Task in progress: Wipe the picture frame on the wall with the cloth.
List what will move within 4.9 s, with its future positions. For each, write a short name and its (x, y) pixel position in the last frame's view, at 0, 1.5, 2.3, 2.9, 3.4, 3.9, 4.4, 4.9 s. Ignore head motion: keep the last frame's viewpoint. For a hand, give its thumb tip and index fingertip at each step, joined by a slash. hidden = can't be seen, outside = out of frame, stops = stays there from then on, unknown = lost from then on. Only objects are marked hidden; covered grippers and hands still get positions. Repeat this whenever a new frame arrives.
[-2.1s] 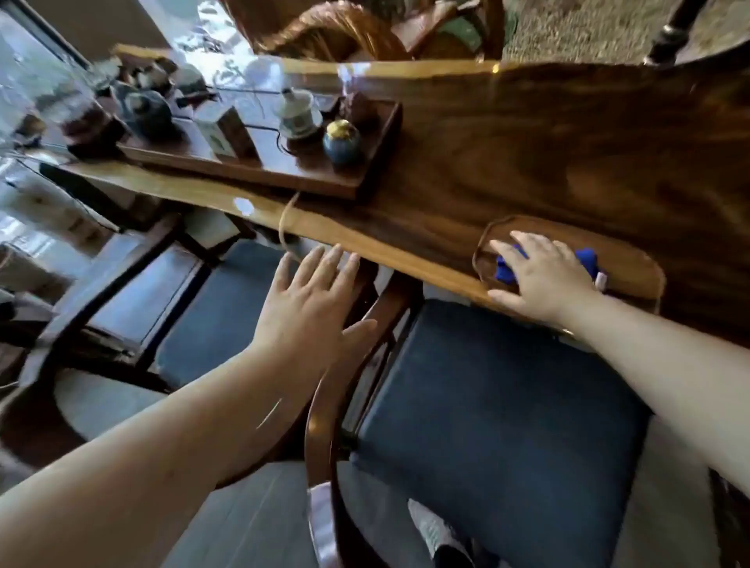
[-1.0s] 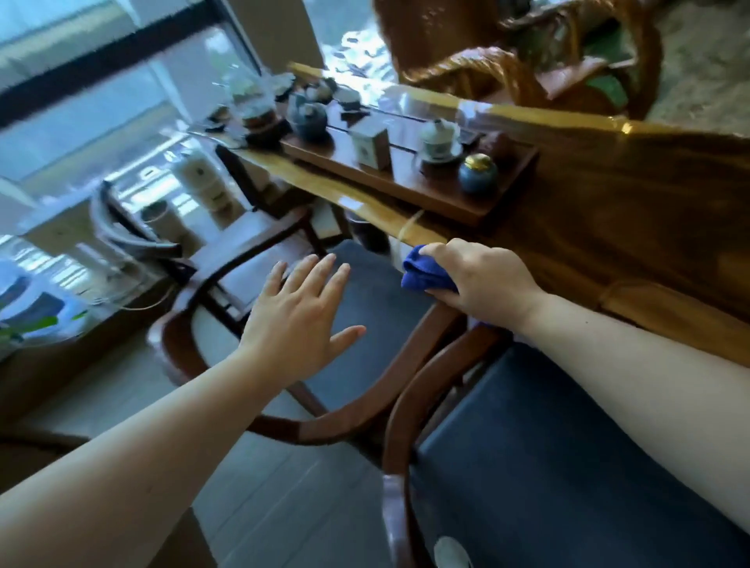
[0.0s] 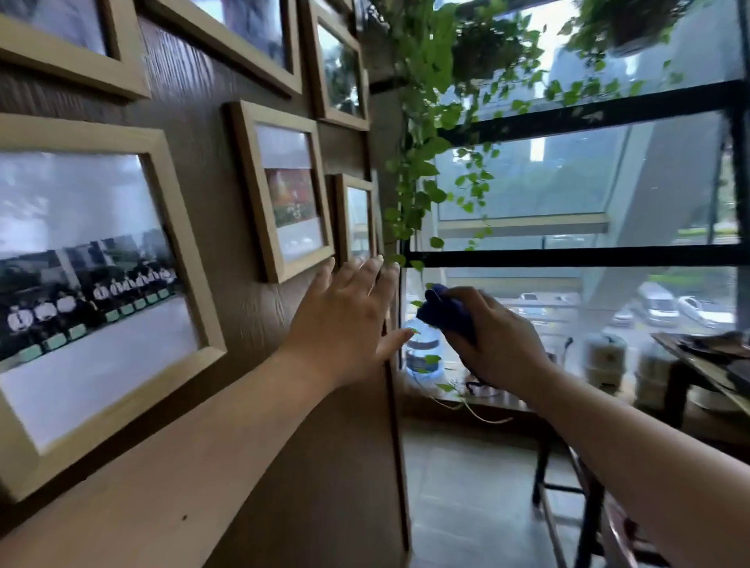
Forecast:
blue cloth: (445, 313) (375, 206) (366, 233) (368, 245) (379, 261) (372, 264) (382, 195) (371, 80)
left hand: (412, 328)/(391, 262) (356, 217)/(353, 168) (356, 219)/(352, 169) (356, 220)/(351, 169) (356, 219)/(350, 170) (357, 218)/(351, 166) (367, 206)/(353, 162) (365, 101)/(338, 43)
right hand: (444, 330)/(446, 294) (368, 215)/(369, 198) (362, 247)/(359, 226) (361, 261)/(358, 243) (374, 272)/(371, 258) (368, 274)/(355, 263) (376, 209)/(370, 189) (366, 90)/(364, 64)

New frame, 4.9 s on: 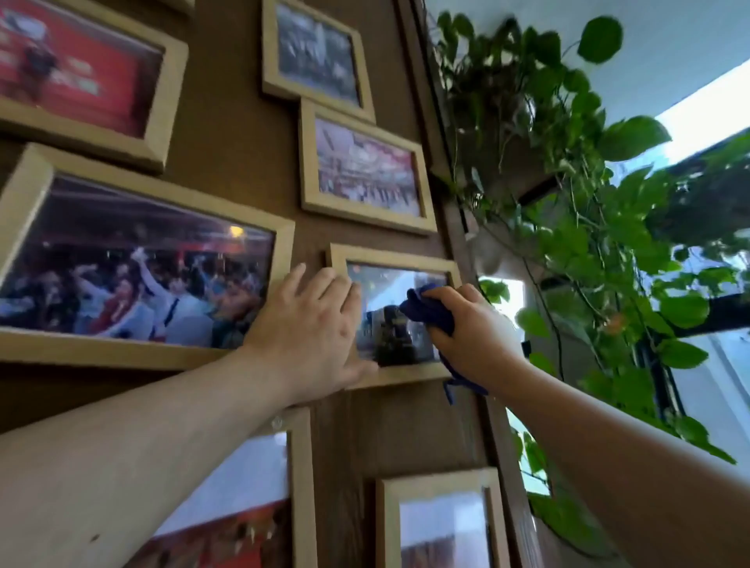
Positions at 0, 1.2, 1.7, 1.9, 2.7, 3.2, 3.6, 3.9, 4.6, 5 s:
blue cloth: (428, 312) (396, 320) (382, 352) (415, 350) (433, 339) (246, 252) (91, 217) (128, 226) (150, 247) (101, 286)
left hand: (384, 358)/(352, 282) (366, 363)/(346, 276) (367, 364)/(346, 278) (367, 363)/(345, 278) (317, 369)/(299, 287) (82, 317)/(79, 213) (57, 331)/(23, 183) (58, 325)/(19, 185) (60, 327)/(21, 185) (52, 329)/(20, 185)
right hand: (429, 324)/(422, 290) (403, 337)/(393, 301) (385, 371)/(368, 340) (417, 362)/(402, 343) (430, 354)/(425, 320) (241, 268)/(236, 222) (91, 231)/(96, 180) (132, 247)/(133, 199) (152, 265)/(150, 216) (109, 299)/(97, 253)

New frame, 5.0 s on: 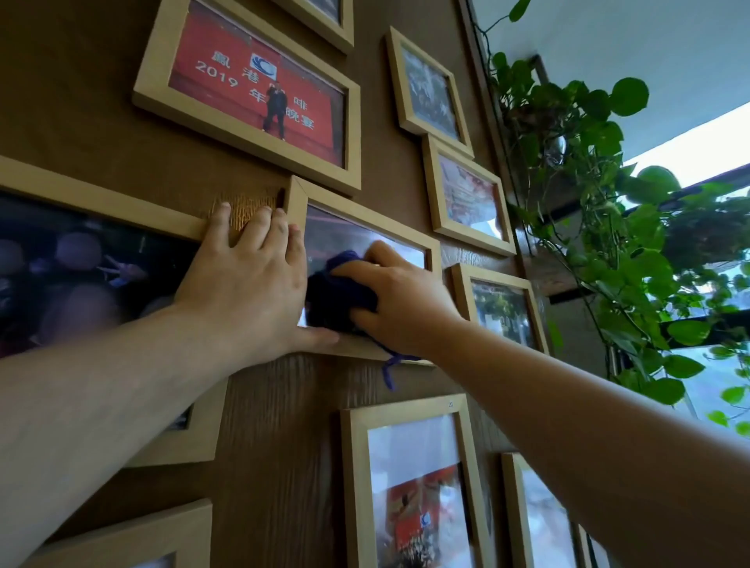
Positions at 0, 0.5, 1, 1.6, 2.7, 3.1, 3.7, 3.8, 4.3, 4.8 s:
blue cloth: (339, 296) (419, 317) (336, 322) (425, 338) (400, 467) (454, 473) (454, 516) (422, 528) (461, 534) outside
left hand: (349, 331)/(300, 214) (341, 343)/(296, 213) (343, 348)/(297, 219) (340, 343)/(296, 217) (382, 543)/(378, 403) stops
right hand: (348, 307)/(333, 269) (425, 330)/(410, 298) (334, 339)/(319, 301) (420, 347)/(409, 329) (395, 488)/(398, 432) (449, 489)/(452, 433) (453, 534)/(449, 473) (423, 555)/(411, 485) (464, 555)/(456, 494) outside/(421, 551)

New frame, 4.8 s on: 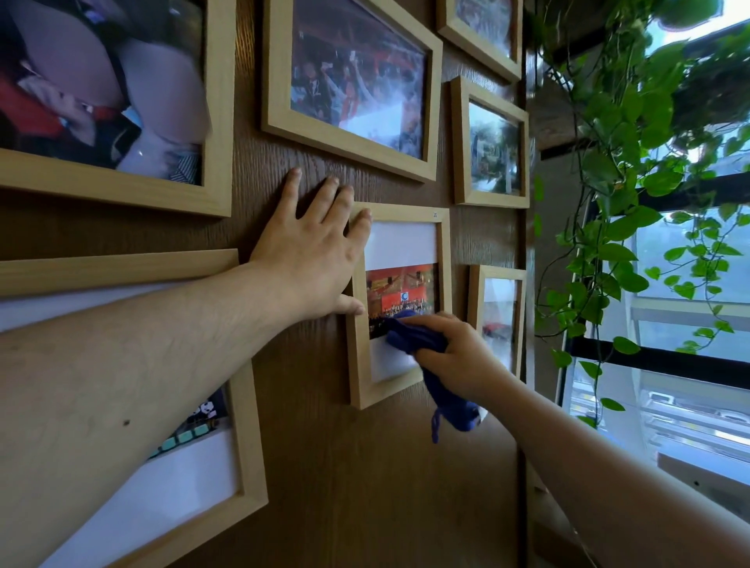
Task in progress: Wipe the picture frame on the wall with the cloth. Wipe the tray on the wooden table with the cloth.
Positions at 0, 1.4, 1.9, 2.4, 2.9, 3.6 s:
blue cloth: (418, 343) (447, 361) (519, 377) (675, 529) hidden hidden
left hand: (371, 300)/(369, 197) (371, 298)/(369, 197) (514, 409)/(502, 348) (621, 554)/(603, 483) outside unknown
right hand: (414, 348)/(401, 315) (448, 364)/(433, 340) (531, 396)/(507, 362) (693, 565)/(663, 511) unknown

